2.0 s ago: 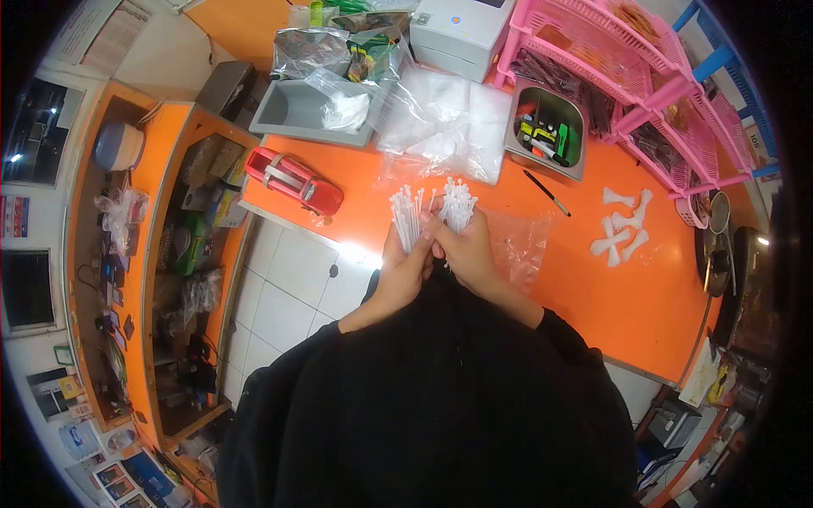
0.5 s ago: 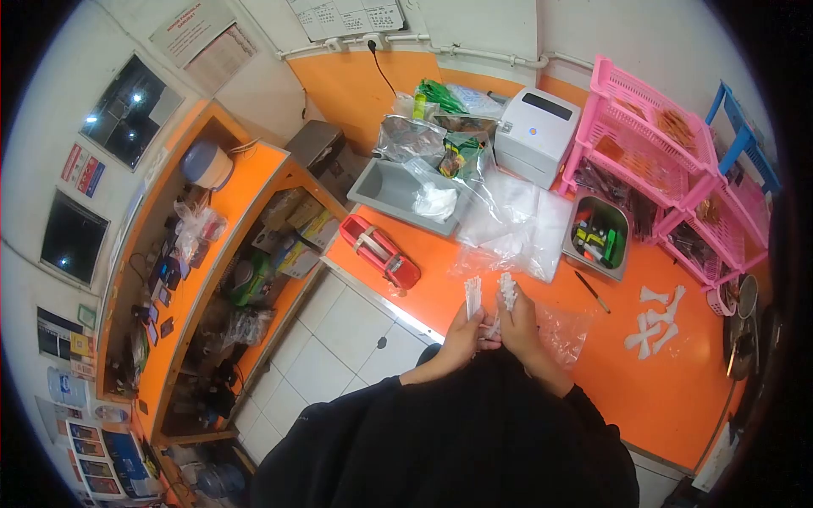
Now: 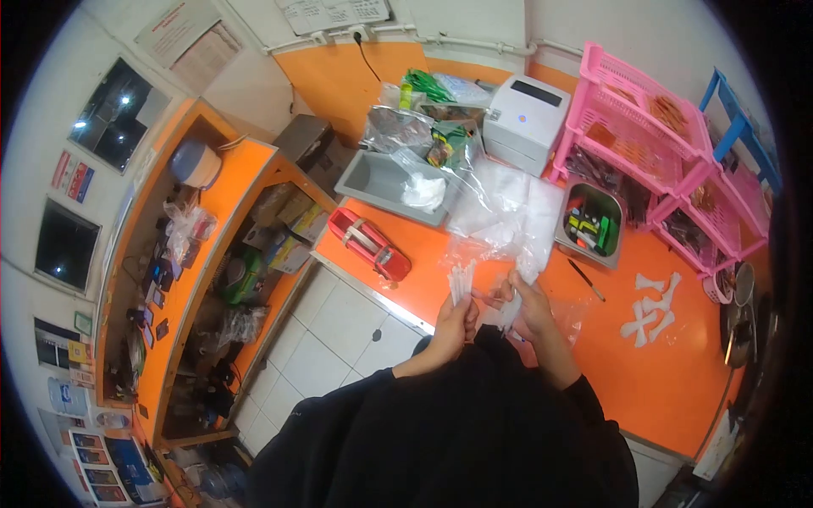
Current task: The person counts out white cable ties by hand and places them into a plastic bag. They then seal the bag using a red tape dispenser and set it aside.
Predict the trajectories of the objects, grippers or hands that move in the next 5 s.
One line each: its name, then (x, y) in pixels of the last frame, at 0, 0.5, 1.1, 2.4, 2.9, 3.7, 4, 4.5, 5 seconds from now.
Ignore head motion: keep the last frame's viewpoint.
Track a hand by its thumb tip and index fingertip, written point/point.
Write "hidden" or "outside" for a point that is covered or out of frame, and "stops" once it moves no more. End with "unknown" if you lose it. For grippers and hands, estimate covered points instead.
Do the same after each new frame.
large bundle of white cable ties: (513, 302) (507, 295) (509, 294) (521, 286) (515, 290) (511, 292) (510, 294) (508, 294) (502, 295)
left hand: (467, 294)/(475, 294) (482, 299)/(482, 291) (484, 302)/(484, 286) (476, 294)/(477, 293) (480, 297)/(479, 285) (487, 303)/(482, 285) (480, 298)/(480, 284) (482, 301)/(481, 287) (474, 298)/(475, 286)
right hand: (517, 272)/(510, 279) (487, 291)/(486, 287) (486, 292)/(491, 291) (512, 274)/(504, 285) (500, 280)/(497, 283) (490, 288)/(492, 285) (490, 288)/(490, 289) (485, 293)/(488, 286) (483, 296)/(484, 291)

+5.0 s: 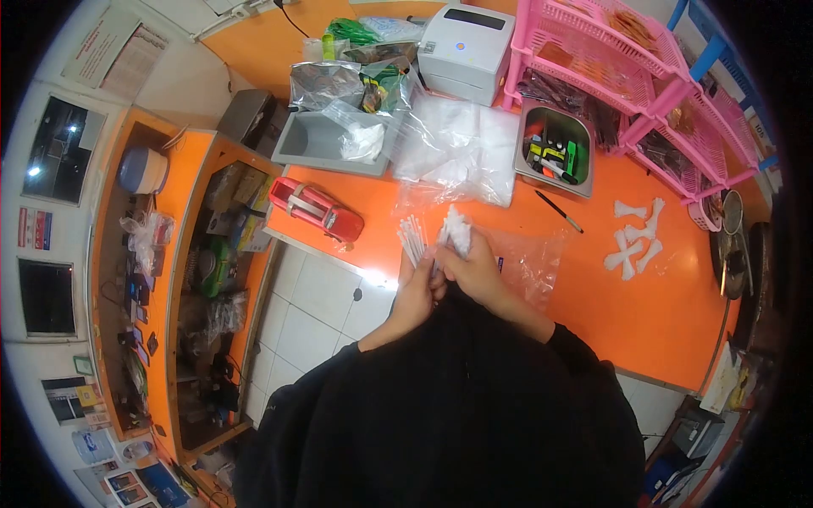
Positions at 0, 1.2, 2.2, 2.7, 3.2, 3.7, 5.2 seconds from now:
large bundle of white cable ties: (459, 243) (468, 241) (468, 241) (466, 244) (466, 244) (466, 244) (494, 240)
small bunch of white cable ties: (414, 249) (424, 249) (422, 251) (423, 251) (426, 252) (426, 251) (438, 263)
left hand: (426, 251)/(427, 237) (437, 256)/(432, 236) (435, 255)/(434, 237) (436, 255)/(436, 238) (438, 254)/(439, 245) (436, 253)/(439, 243) (445, 252)/(454, 258)
right hand: (436, 248)/(437, 241) (443, 242)/(443, 237) (442, 241)/(445, 236) (440, 245)/(442, 241) (439, 246)/(442, 239) (440, 242)/(442, 237) (481, 229)/(479, 228)

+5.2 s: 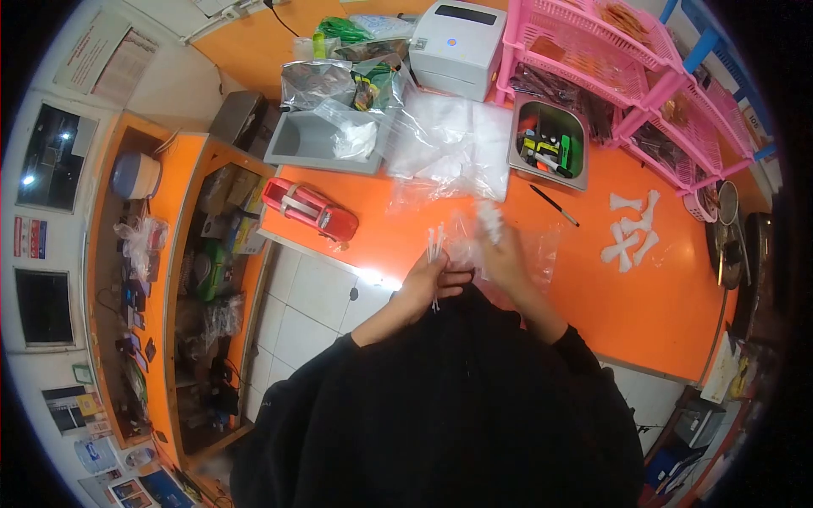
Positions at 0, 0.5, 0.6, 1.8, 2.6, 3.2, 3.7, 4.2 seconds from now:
large bundle of white cable ties: (490, 235) (573, 248) (575, 249) (557, 298) (499, 321) (414, 298) (354, 266) (336, 284)
small bunch of white cable ties: (434, 260) (488, 234) (489, 232) (492, 252) (496, 239) stops
left hand: (441, 248)/(450, 254) (489, 251)/(483, 235) (487, 251)/(482, 234) (477, 273)/(481, 271) (479, 266)/(494, 253) (455, 252)/(479, 270) (350, 217)/(373, 213) (331, 252)/(355, 258)
right hand: (477, 225)/(474, 223) (575, 230)/(563, 239) (580, 230)/(568, 238) (558, 271)/(557, 282) (484, 317)/(490, 306) (402, 287)/(406, 300) (327, 253)/(339, 261) (316, 290)/(330, 293)

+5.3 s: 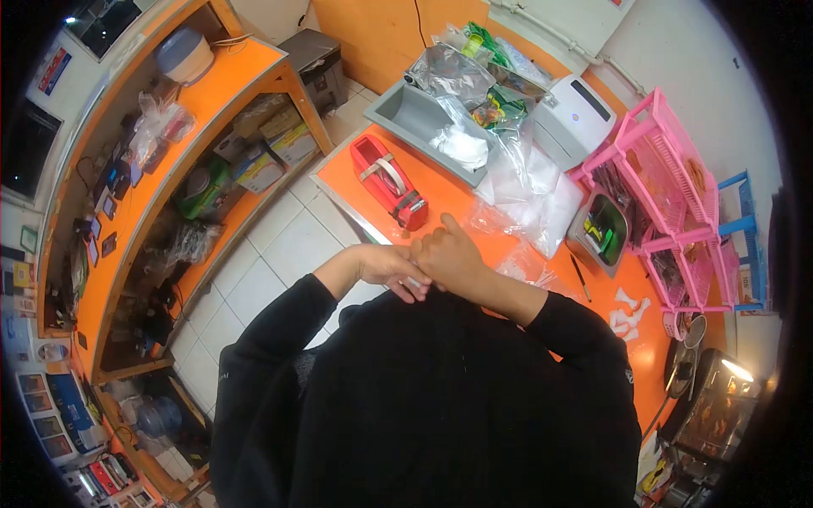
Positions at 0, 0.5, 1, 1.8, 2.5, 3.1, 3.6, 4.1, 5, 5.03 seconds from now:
large bundle of white cable ties: (422, 274) (430, 268) (440, 266) (432, 285) (429, 241) (430, 230) (421, 221) stops
left hand: (426, 279)/(435, 277) (433, 284)/(431, 287) (448, 272)/(453, 284) (442, 277)/(451, 288) (437, 247)/(431, 246) (431, 239)/(421, 240) (429, 227)/(421, 232) (432, 225)/(429, 235) (429, 230)/(424, 241) (427, 232)/(422, 239)
right hand: (427, 257)/(431, 252) (445, 270)/(438, 251) (454, 231)/(435, 207) (412, 258)/(400, 252) (448, 240)/(447, 232) (423, 200)/(422, 188) (427, 209)/(428, 209) (439, 232)/(439, 232) (433, 220)/(427, 222) (431, 218)/(425, 221)

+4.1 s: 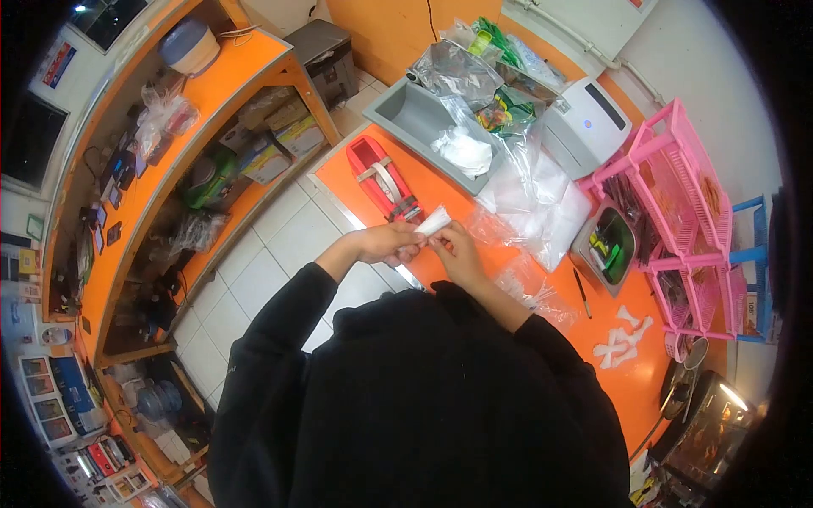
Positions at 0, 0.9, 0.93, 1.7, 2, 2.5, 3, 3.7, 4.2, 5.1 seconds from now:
large bundle of white cable ties: (423, 231) (422, 233) (422, 233) (430, 243) (424, 240) hidden hidden (453, 353) (502, 342) (495, 368)
left hand: (424, 236)/(420, 247) (422, 241)/(417, 251) (421, 241)/(415, 248) (419, 253)/(415, 248) (415, 253)/(412, 249) (414, 253)/(410, 249) (398, 273)/(397, 262) (479, 363)/(482, 380) (509, 379)/(509, 366) (515, 357)/(534, 364)
right hand: (433, 242)/(433, 242) (427, 231)/(421, 232) (424, 228)/(419, 231) (429, 238)/(424, 234) (418, 225)/(422, 221) (421, 225)/(425, 227) (408, 242)/(413, 241) (490, 362)/(489, 359) (528, 359)/(529, 355) (529, 382)/(512, 378)

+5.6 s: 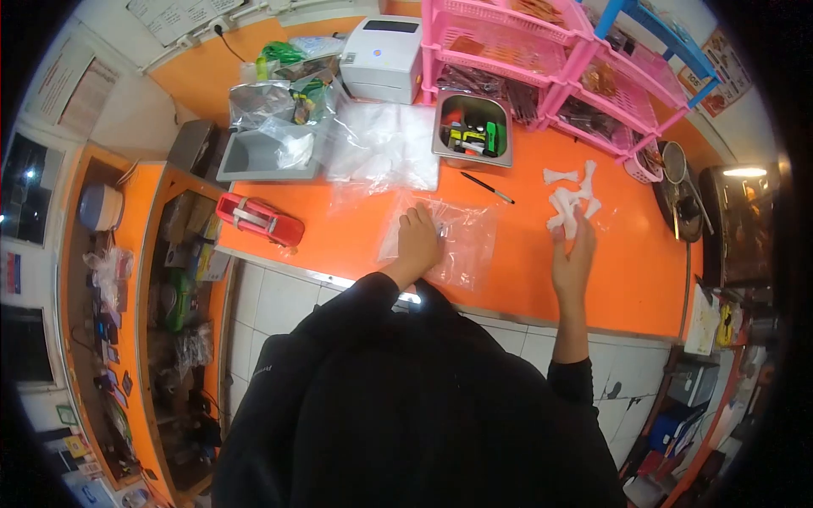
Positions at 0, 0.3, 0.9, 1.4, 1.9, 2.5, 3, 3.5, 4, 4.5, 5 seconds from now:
small bunch of white cable ties: (428, 224) (434, 220) (422, 210) (375, 206) (408, 233) (396, 301) (374, 230) (379, 241) stops
clear plastic bag with blue and white label: (443, 240) (443, 240) (443, 240) (443, 240) (443, 240) (443, 240) (436, 239) (428, 248) (427, 245) (428, 249) (430, 251)
left hand: (438, 234)/(422, 208) (433, 233)/(432, 220) (422, 211)/(421, 207) (379, 201)/(386, 203) (411, 235)/(416, 243) (410, 277)/(415, 283) (382, 231)/(376, 220) (387, 238)/(386, 235) stops
right hand: (559, 229)/(577, 209) (505, 267)/(518, 248) (448, 256)/(452, 244) (414, 237)/(421, 239) (424, 236)/(430, 233) (386, 262)/(376, 254) (463, 245)/(455, 245) (420, 270)/(405, 243) (417, 269)/(410, 251) (408, 273)/(412, 265) (418, 280)/(419, 274)

